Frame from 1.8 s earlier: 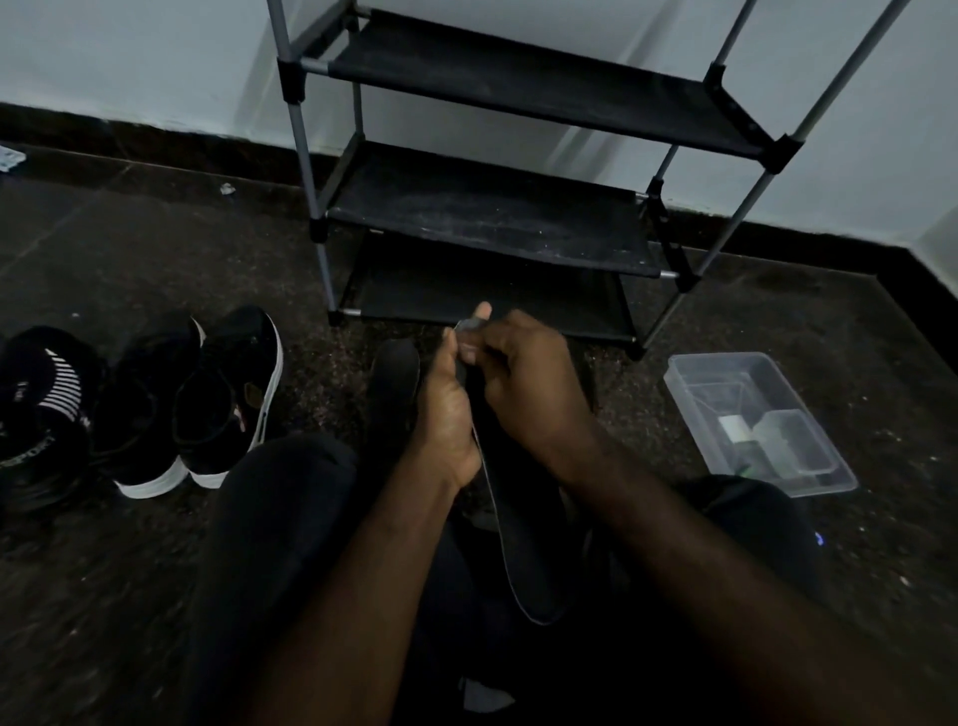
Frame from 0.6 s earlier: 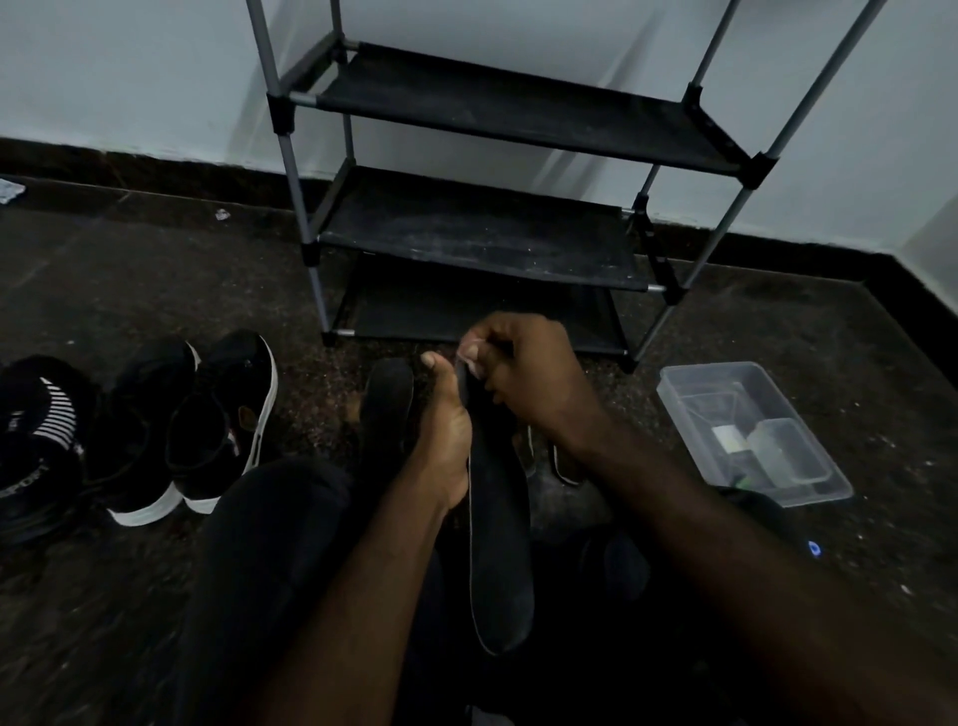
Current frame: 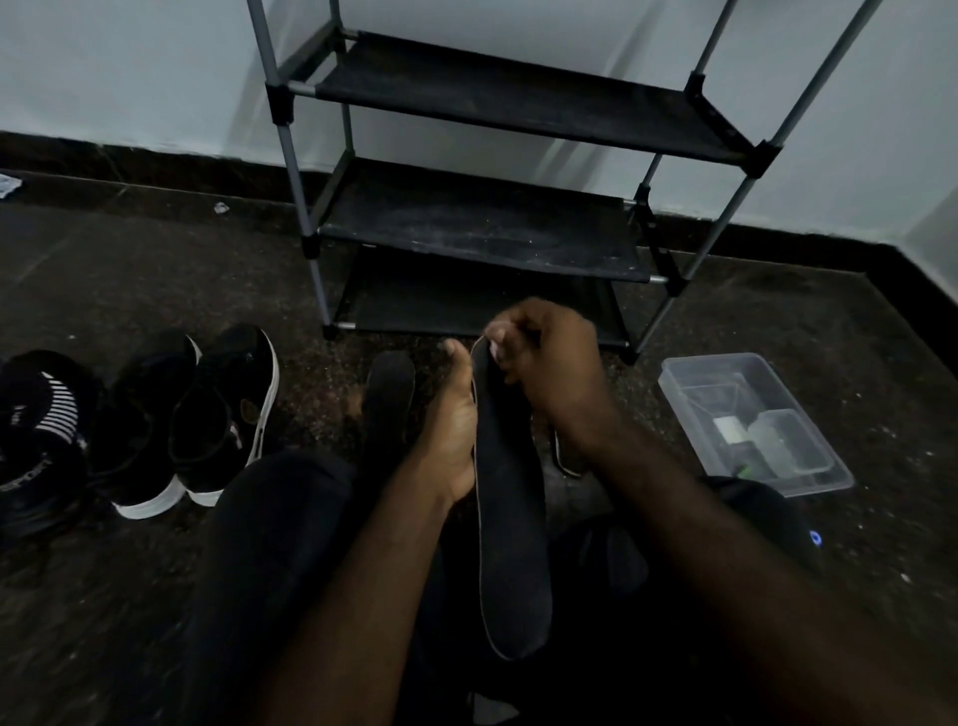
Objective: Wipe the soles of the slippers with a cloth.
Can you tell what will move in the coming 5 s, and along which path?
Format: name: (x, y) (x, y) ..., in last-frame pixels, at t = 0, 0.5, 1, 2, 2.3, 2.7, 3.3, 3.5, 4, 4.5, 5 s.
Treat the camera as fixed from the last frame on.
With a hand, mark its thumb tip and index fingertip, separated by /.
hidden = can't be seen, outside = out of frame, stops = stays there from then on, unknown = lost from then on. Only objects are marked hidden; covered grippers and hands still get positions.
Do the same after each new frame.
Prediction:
plain black insole: (510, 498) (517, 499) (526, 490) (520, 489) (517, 487) (507, 484) (512, 502) (532, 497) (518, 497) (525, 500) (516, 485)
small pink cloth: (495, 347) (489, 356) (478, 359) (464, 356) (479, 348) (479, 350) (465, 399) (473, 386) (491, 355) (481, 369) (471, 383)
left hand: (451, 343)/(525, 355) (471, 350)/(521, 356) (468, 354)/(505, 350) (451, 355)/(495, 353) (454, 351)/(509, 357) (435, 339)/(484, 326) (449, 341)/(485, 334) (484, 363)/(495, 338) (474, 365)/(500, 352) (455, 370)/(456, 344) (450, 362)/(455, 342)
right hand: (503, 326)/(495, 332) (489, 351)/(491, 351) (481, 359)/(481, 363) (461, 353)/(463, 362) (477, 347)/(477, 357) (480, 344)/(481, 349) (467, 388)/(460, 390) (492, 339)/(499, 347) (497, 345)/(497, 355) (470, 387)/(461, 390) (470, 380)/(476, 382)

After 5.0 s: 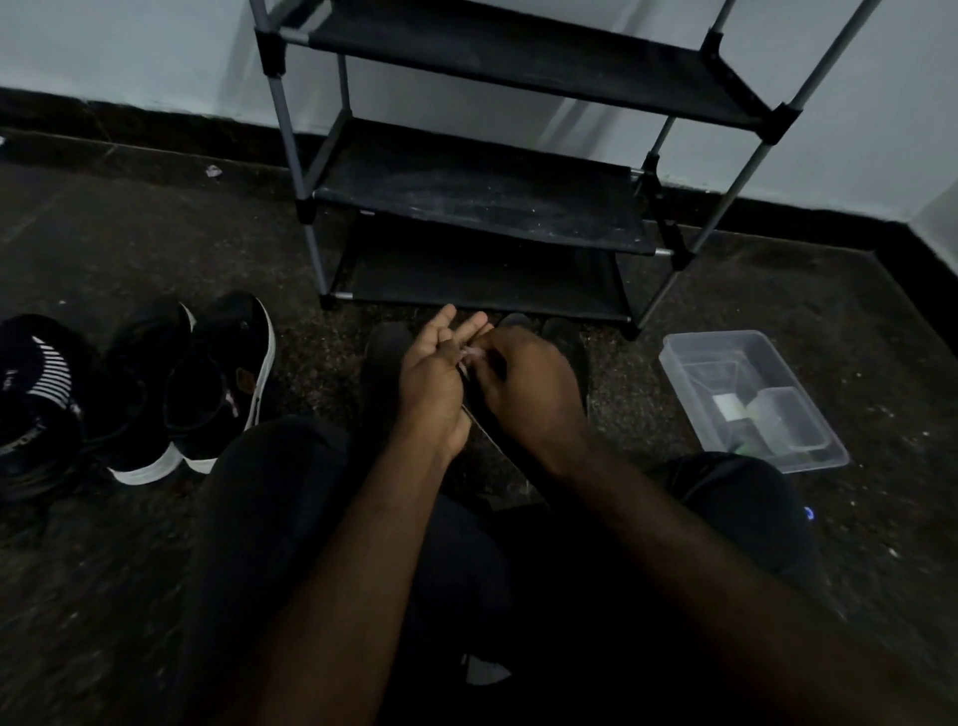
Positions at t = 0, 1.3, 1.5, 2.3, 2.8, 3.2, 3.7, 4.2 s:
plain black insole: (513, 457) (453, 374) (448, 372) (410, 289) (392, 298) (390, 305) (380, 302) (411, 298)
small pink cloth: (470, 353) (475, 443) (491, 427) (473, 403) (454, 430) (455, 430) (454, 441) (455, 404)
left hand: (449, 331)/(454, 311) (381, 299)/(448, 293) (365, 296)/(436, 285) (424, 301)/(464, 305) (387, 302)/(445, 312) (381, 304)/(441, 292) (376, 301)/(423, 280) (410, 309)/(462, 296)
right hand: (469, 350)/(475, 352) (481, 438)/(467, 439) (490, 421)/(482, 415) (474, 403)/(466, 394) (460, 423)/(448, 419) (458, 417)/(448, 425) (459, 428)/(448, 429) (458, 401)/(449, 395)

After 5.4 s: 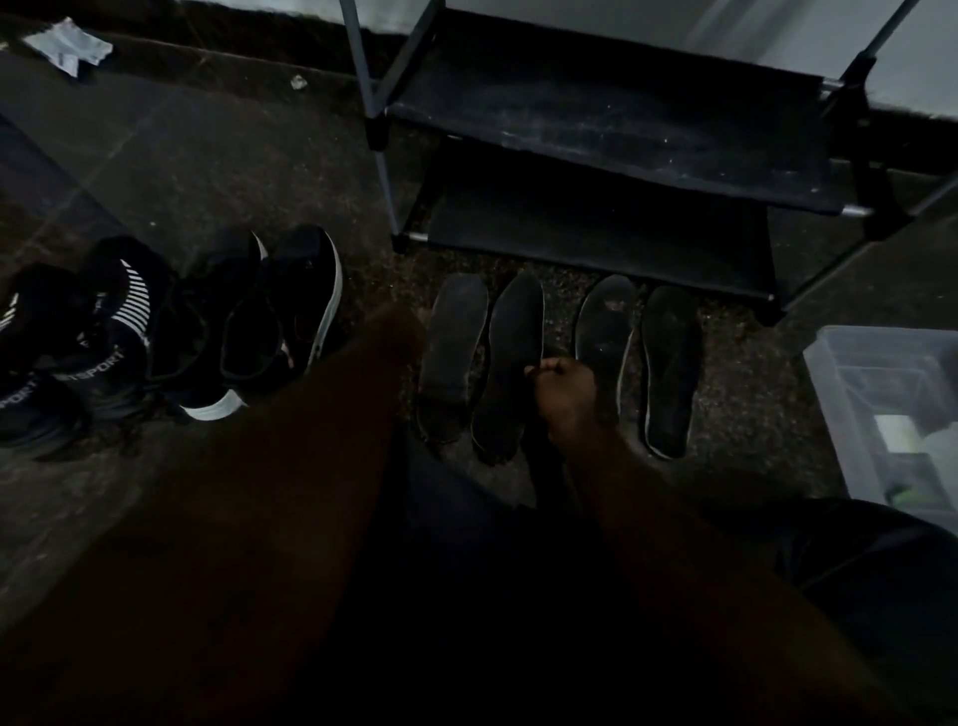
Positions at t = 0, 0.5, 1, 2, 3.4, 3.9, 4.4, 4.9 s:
plain black insole: (509, 364) (506, 360) (531, 369) stops
black insole with pink mark: (605, 344) (605, 344) (605, 344) (645, 343) (618, 315) (603, 312) (599, 309) (593, 323)
small pink cloth: (531, 371) (528, 372) (613, 386) hidden (636, 443) (573, 442) (603, 432) (566, 454)
right hand: (523, 367)/(527, 373) (522, 370)/(535, 365) (610, 385)/(611, 398) (642, 403)/(643, 398) (653, 456)/(629, 439) (592, 452)/(569, 439) (615, 435)/(602, 426) (569, 457)/(561, 453)

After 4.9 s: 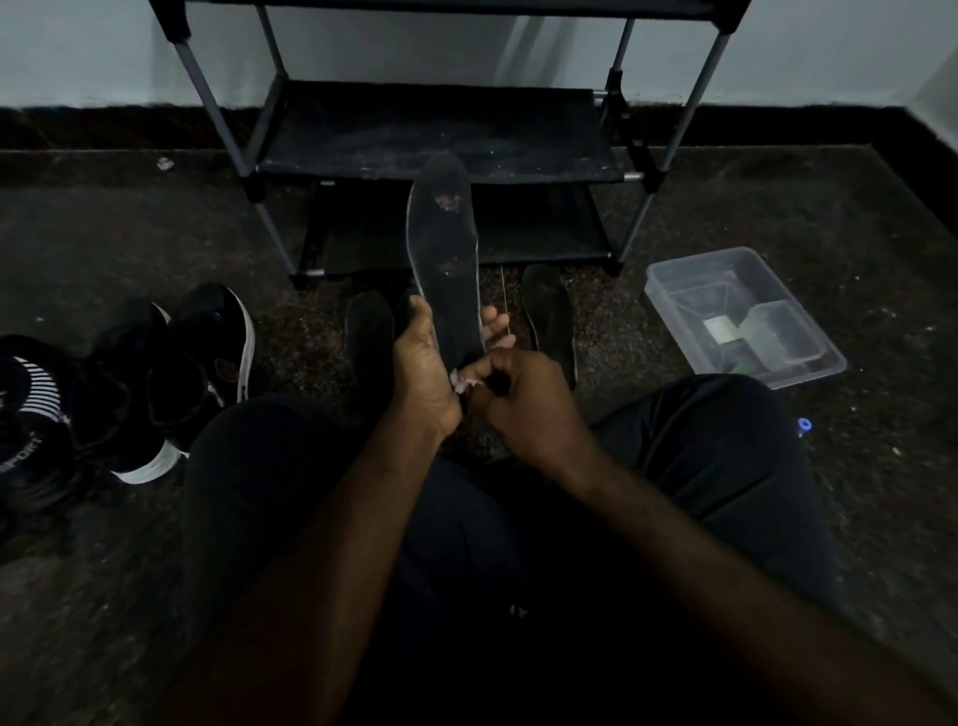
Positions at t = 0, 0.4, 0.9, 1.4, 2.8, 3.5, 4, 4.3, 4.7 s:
black insole with pink mark: (448, 275) (454, 280) (452, 268) (449, 274) (461, 271) (458, 282) (470, 294) (456, 292) (461, 293)
small pink cloth: (463, 382) (467, 386) (493, 356) (463, 375) (480, 342) (503, 341) (483, 335) (451, 359) (455, 350)
right hand: (465, 383)/(459, 382) (471, 387)/(467, 388) (491, 357)/(493, 358) (468, 376)/(463, 377) (488, 344)/(480, 341) (496, 360)/(492, 324) (478, 333)/(485, 339) (449, 363)/(450, 366) (457, 352)/(461, 360)

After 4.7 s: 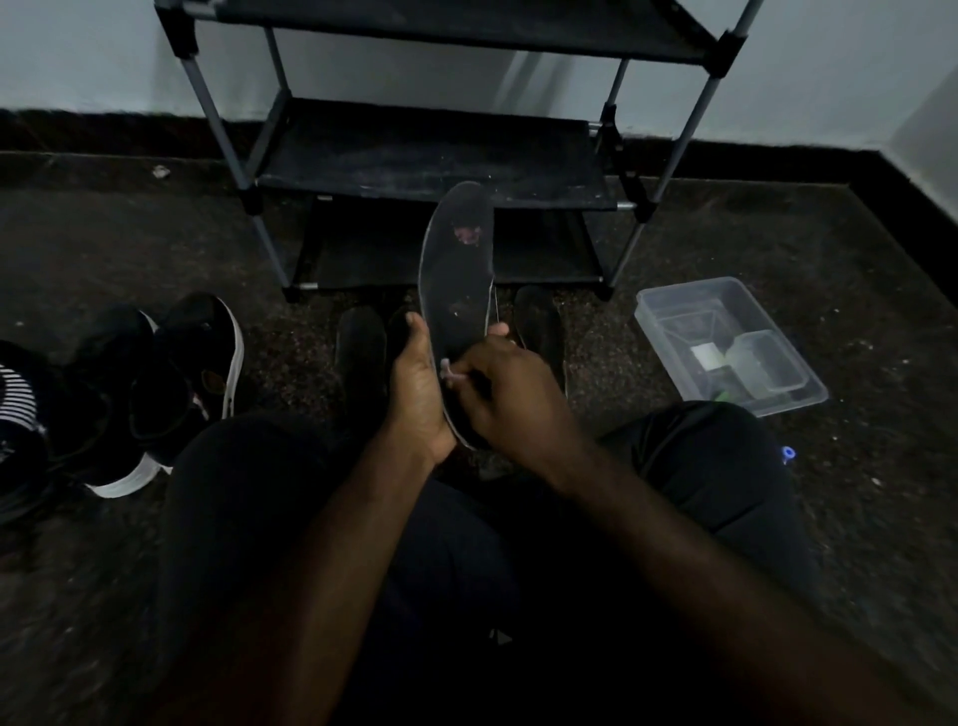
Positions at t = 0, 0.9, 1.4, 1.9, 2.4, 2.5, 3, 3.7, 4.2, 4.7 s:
black insole with pink mark: (457, 314) (449, 335) (452, 336) (454, 342) (461, 336) (470, 359) (468, 352) (450, 350) (472, 381) (472, 384)
small pink cloth: (449, 371) (475, 353) (441, 363) (440, 379) (442, 367) (467, 325) (478, 336) (428, 363) (463, 323) (459, 310)
left hand: (412, 314)/(491, 318) (397, 293)/(480, 303) (406, 301)/(480, 303) (419, 307)/(479, 309) (420, 311)/(490, 314) (430, 311)/(489, 312) (428, 308)/(487, 310) (416, 309)/(476, 310) (437, 316)/(489, 317) (435, 318)/(487, 314)
right hand: (451, 373)/(455, 381) (469, 348)/(468, 342) (455, 363)/(442, 359) (453, 383)/(435, 382) (454, 366)/(436, 363) (471, 327)/(465, 328) (487, 341)/(479, 332) (447, 372)/(432, 364) (471, 330)/(461, 323) (464, 311)/(460, 308)

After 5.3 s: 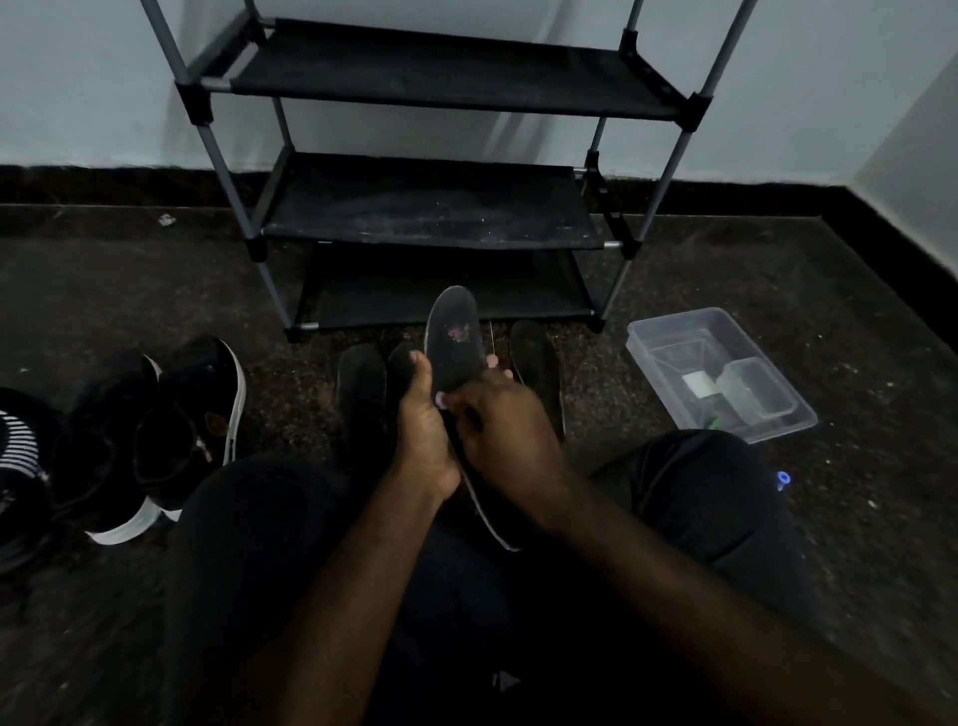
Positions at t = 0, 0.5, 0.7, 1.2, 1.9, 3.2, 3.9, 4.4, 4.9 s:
black insole with pink mark: (458, 419) (466, 429) (487, 435) (481, 434) (481, 433) (481, 446) (476, 449) stops
small pink cloth: (442, 400) (446, 400) (479, 340) (464, 343) (494, 327) (443, 344) (441, 367) (442, 327) (452, 308)
left hand: (415, 351)/(487, 362) (433, 354)/(501, 360) (444, 360)/(505, 357) (445, 359)/(493, 359) (452, 353)/(515, 367) (428, 351)/(478, 344) (420, 346)/(469, 342) (428, 346)/(485, 341) (433, 348)/(486, 345)
right hand: (454, 404)/(443, 399) (458, 405)/(443, 404) (485, 342)/(479, 337) (472, 350)/(462, 343) (498, 331)/(490, 345) (445, 344)/(442, 344) (443, 363)/(434, 363) (444, 319)/(446, 320) (448, 304)/(454, 319)

